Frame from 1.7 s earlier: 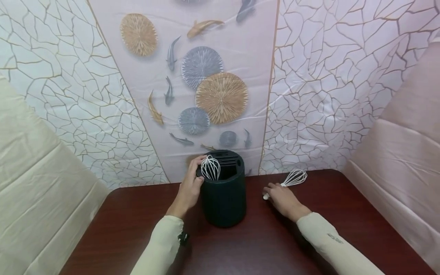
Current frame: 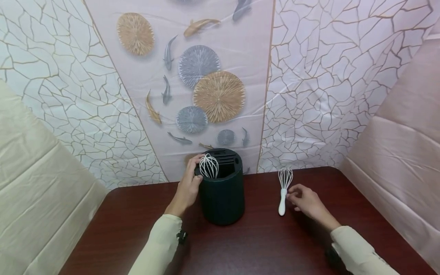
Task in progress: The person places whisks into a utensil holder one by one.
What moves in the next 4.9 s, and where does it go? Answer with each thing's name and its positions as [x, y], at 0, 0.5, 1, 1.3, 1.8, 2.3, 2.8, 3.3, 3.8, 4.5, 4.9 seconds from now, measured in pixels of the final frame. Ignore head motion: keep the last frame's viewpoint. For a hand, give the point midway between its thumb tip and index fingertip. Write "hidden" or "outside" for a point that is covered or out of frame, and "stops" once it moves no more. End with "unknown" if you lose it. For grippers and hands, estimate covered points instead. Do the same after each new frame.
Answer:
white balloon whisk: [284, 189] [284, 189] [284, 189] [285, 189] [287, 188] [284, 189] [280, 189] [277, 189] [276, 186] [272, 177] [269, 172]
right hand: [291, 194] [292, 188] [287, 192] [287, 189] [290, 188] [288, 187] [282, 188] [279, 189] [277, 185] [274, 177] [272, 172]

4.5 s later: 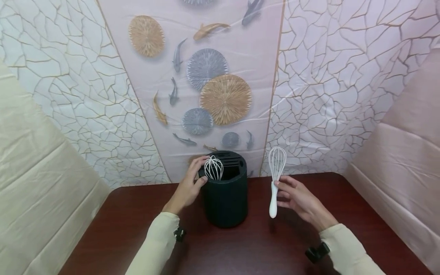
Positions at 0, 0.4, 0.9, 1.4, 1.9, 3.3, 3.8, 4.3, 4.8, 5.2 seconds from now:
white balloon whisk: [276, 180] [273, 175] [270, 169] [267, 162] [263, 154] [252, 135] [241, 136] [238, 140] [236, 147] [237, 150]
right hand: [278, 180] [276, 176] [272, 168] [269, 161] [266, 154] [254, 135] [243, 138] [240, 142] [239, 147] [240, 150]

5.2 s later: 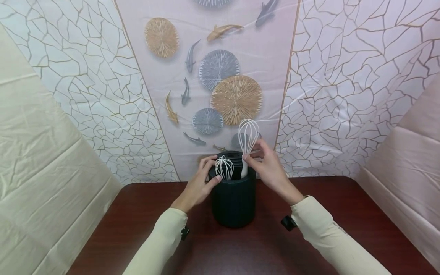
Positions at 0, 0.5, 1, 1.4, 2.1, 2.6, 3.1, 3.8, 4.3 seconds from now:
white balloon whisk: [247, 150] [246, 153] [246, 156] [245, 159] [243, 162] [244, 163] [245, 163] [242, 166] [240, 168]
right hand: [249, 150] [249, 153] [249, 155] [250, 155] [246, 153] [245, 152] [246, 152] [244, 158] [240, 162]

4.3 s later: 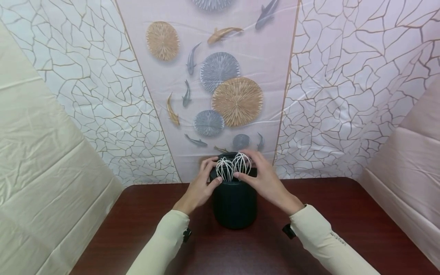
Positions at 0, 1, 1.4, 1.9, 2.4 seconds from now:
right hand: [241, 163] [242, 165] [243, 166] [245, 166] [249, 170]

